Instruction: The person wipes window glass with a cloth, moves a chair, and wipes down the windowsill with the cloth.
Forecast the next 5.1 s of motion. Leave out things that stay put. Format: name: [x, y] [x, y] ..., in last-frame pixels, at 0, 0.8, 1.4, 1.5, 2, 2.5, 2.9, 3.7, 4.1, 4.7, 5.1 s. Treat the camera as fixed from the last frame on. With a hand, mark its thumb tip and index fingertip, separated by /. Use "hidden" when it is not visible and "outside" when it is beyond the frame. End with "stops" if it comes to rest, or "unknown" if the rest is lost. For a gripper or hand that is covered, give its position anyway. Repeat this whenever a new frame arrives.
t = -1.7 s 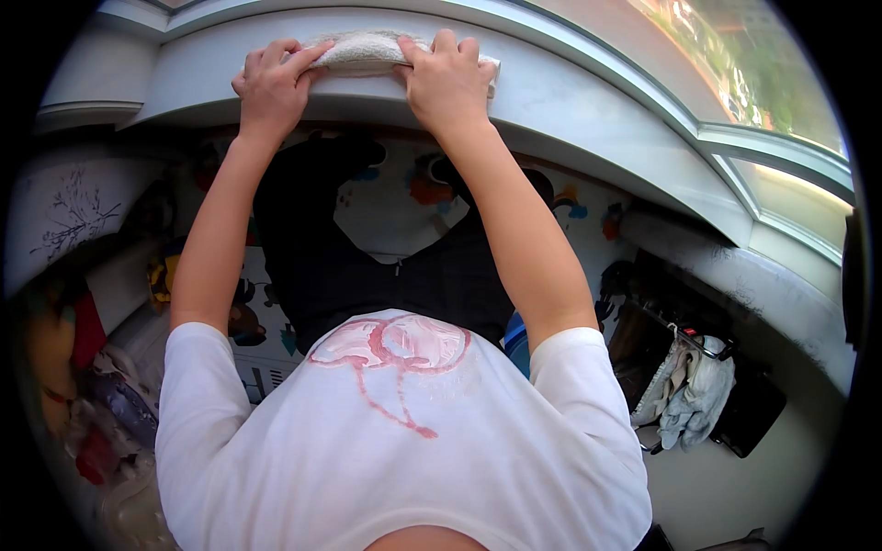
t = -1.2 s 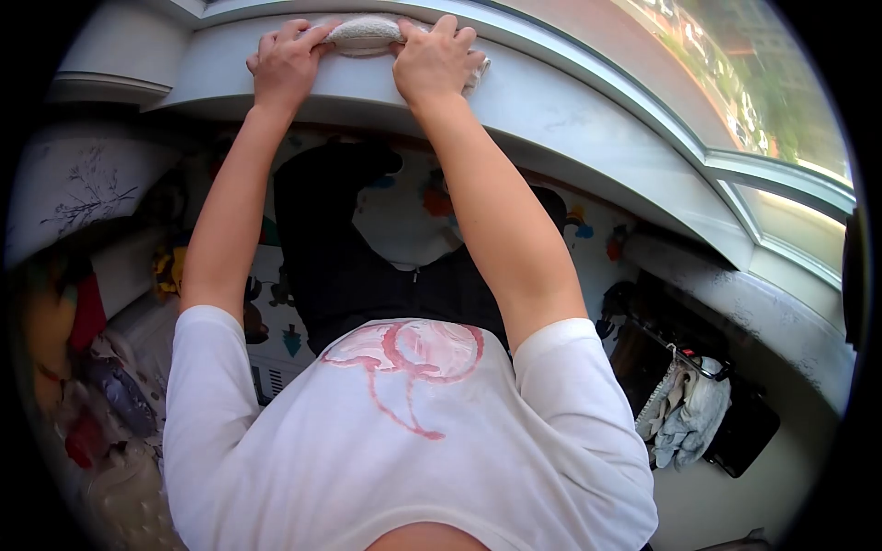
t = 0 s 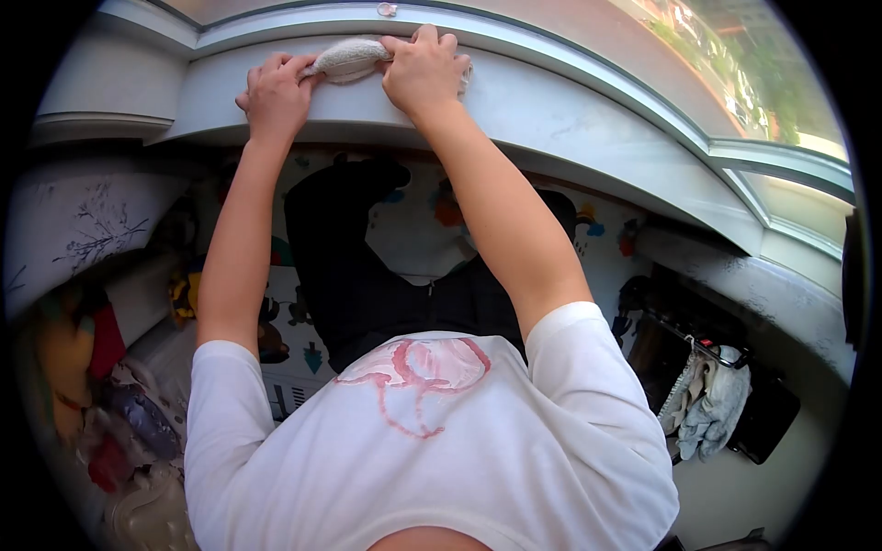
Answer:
white cleaning cloth: [351, 59] [358, 53] [419, 54] [424, 63] [492, 70] [519, 96] [533, 116] [565, 130] [589, 108] [613, 118] [603, 143]
left hand: [316, 76]/[314, 60] [330, 67]/[323, 53] [386, 69]/[386, 50] [392, 73]/[393, 56] [460, 78]/[462, 60] [492, 103]/[489, 83] [511, 122]/[513, 103] [547, 140]/[548, 118] [572, 115]/[569, 95] [598, 125]/[600, 108] [588, 152]/[593, 136]
right hand: [396, 63]/[381, 50] [398, 65]/[388, 47] [451, 68]/[453, 45] [457, 82]/[458, 59] [522, 85]/[526, 64] [557, 111]/[556, 90] [572, 140]/[574, 121] [599, 149]/[601, 130] [611, 124]/[616, 109] [631, 127]/[639, 114] [646, 168]/[643, 146]

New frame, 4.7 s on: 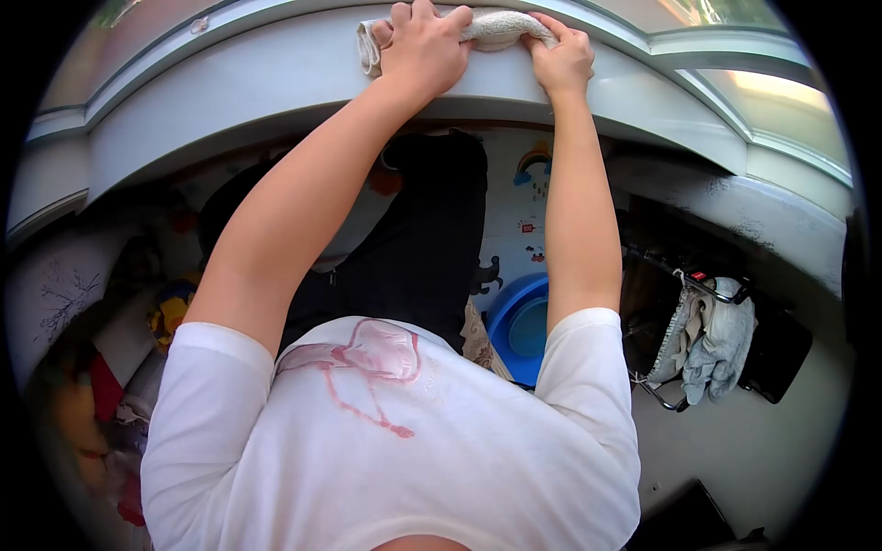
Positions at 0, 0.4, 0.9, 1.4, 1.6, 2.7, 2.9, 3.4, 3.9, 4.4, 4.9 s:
white cleaning cloth: [489, 29] [480, 62] [497, 55] [513, 44] [513, 45] [494, 61] [494, 27] [455, 55] [380, 54] [333, 27] [272, 51]
left hand: [465, 42]/[462, 22] [458, 77]/[460, 57] [474, 67]/[477, 47] [491, 55]/[493, 34] [488, 58]/[491, 38] [468, 66]/[471, 45] [460, 29]/[463, 13] [433, 60]/[426, 37] [351, 63]/[350, 40] [291, 41]/[286, 24] [233, 59]/[223, 54]
right hand: [524, 36]/[531, 18] [554, 79]/[539, 52] [562, 74]/[551, 45] [585, 62]/[566, 34] [580, 70]/[563, 42] [571, 82]/[554, 49] [568, 53]/[558, 25] [538, 80]/[523, 49] [482, 74]/[454, 44] [424, 40]/[402, 13] [305, 81]/[314, 30]

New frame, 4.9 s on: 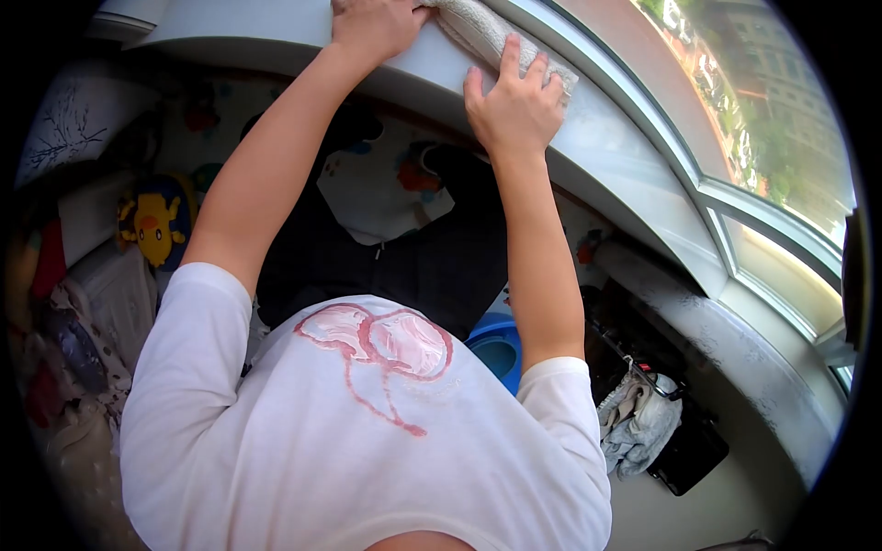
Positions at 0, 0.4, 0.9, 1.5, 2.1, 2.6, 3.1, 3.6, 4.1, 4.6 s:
white cleaning cloth: [469, 28] [434, 35] [419, 6] outside outside [359, 4] [344, 21] outside outside [378, 16]
left hand: [430, 5]/outside [377, 22]/[385, 4] outside outside [337, 4]/outside [314, 18]/outside [302, 41]/[301, 1] outside [333, 8]/outside [354, 38]/outside
right hand: [475, 74]/[513, 40] [438, 100]/[474, 47] [403, 60]/[447, 12] [381, 36]/outside [372, 25]/outside [358, 43]/outside [355, 68]/[387, 23] [384, 20]/outside [401, 6]/outside [406, 67]/[416, 27]

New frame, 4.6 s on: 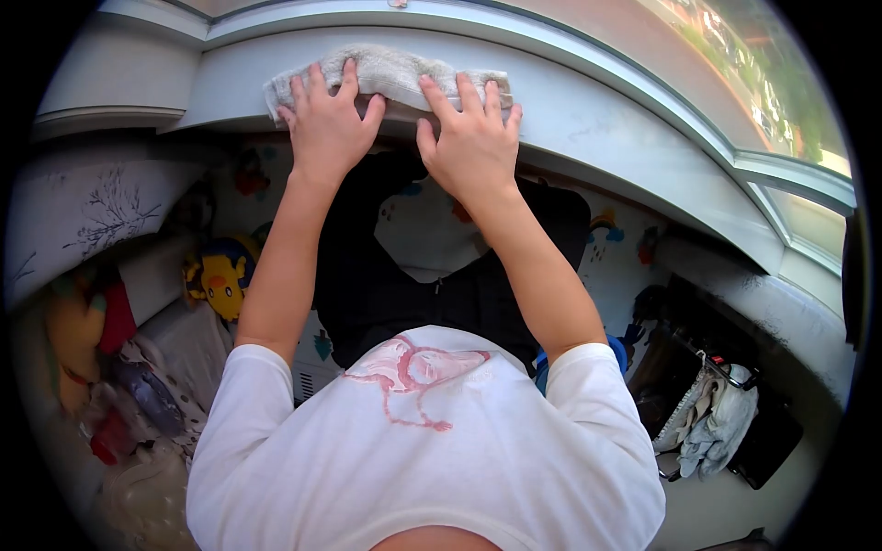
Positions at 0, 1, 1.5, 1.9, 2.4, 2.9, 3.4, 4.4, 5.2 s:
white cleaning cloth: [390, 76] [421, 80] [399, 100] [410, 108] [410, 93] [456, 103] [495, 87] [502, 92] [550, 105]
left hand: [375, 99]/[350, 61] [399, 118]/[394, 71] [351, 118]/[361, 81] [353, 132]/[354, 107] [421, 153]/[372, 104] [401, 136]/[411, 99] [443, 102]/[477, 70] [477, 117]/[505, 82] [533, 117]/[561, 104]
right hand: [429, 120]/[426, 80] [446, 114]/[461, 70] [442, 124]/[415, 88] [446, 109]/[418, 75] [442, 102]/[424, 43] [491, 123]/[492, 64] [547, 123]/[541, 77] [511, 124]/[516, 91] [568, 135]/[571, 110]

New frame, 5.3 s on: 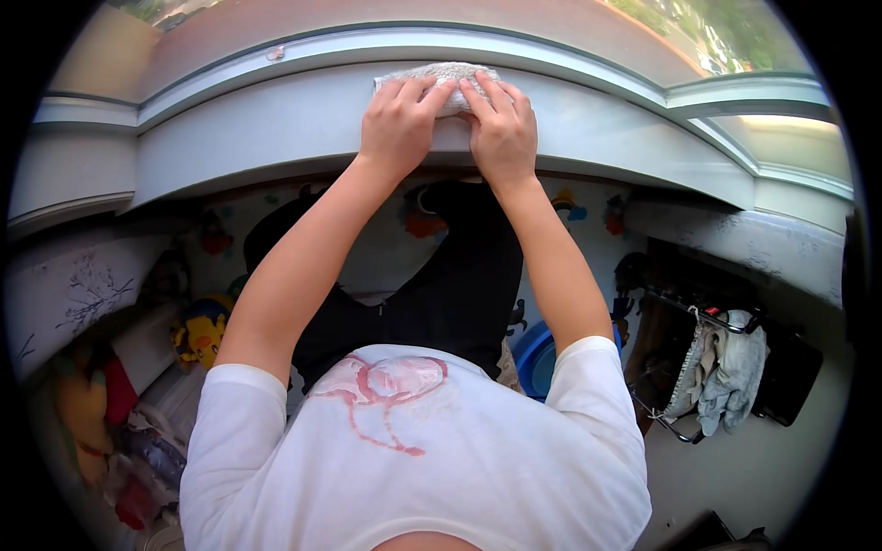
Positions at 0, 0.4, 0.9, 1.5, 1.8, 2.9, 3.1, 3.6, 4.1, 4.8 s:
white cleaning cloth: [444, 87] [471, 106] [480, 79] [342, 86] [422, 76] [359, 85] [402, 79] [500, 80] [357, 85] [482, 76]
left hand: [428, 104]/[449, 83] [454, 121]/[478, 104] [461, 98]/[481, 76] [340, 107]/[340, 80] [409, 95]/[421, 72] [358, 107]/[355, 79] [396, 103]/[405, 76] [476, 94]/[501, 74] [351, 108]/[353, 82] [462, 91]/[481, 73]
right hand: [471, 108]/[464, 84] [499, 134]/[490, 106] [506, 99]/[491, 75] [374, 85]/[351, 71] [456, 85]/[435, 66] [390, 82]/[368, 70] [440, 86]/[418, 68] [526, 94]/[512, 71] [388, 84]/[367, 68] [510, 92]/[496, 69]

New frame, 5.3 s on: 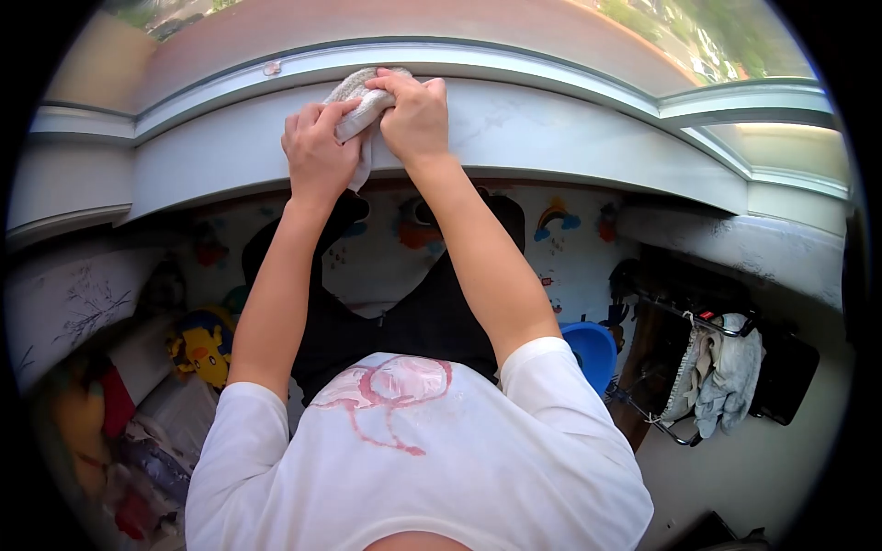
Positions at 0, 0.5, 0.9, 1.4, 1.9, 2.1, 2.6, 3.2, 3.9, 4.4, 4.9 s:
white cleaning cloth: [360, 106] [427, 98] [481, 103] [478, 105] [572, 123] [586, 146] [474, 115] [375, 115] [423, 119] [499, 128] [406, 129]
left hand: [362, 125]/[359, 101] [416, 125]/[423, 101] [472, 133]/[478, 109] [158, 185]/[146, 196] [148, 210]/[156, 196] stops
right hand: [394, 99]/[373, 84] [458, 110]/[441, 88] [489, 112]/[531, 117] [411, 99]/[489, 75] [549, 151]/[565, 117] [588, 122]/[617, 123] [459, 92]/[514, 78] [372, 120]/[383, 86] [390, 109]/[417, 97] [487, 115]/[508, 105] [380, 124]/[400, 112]

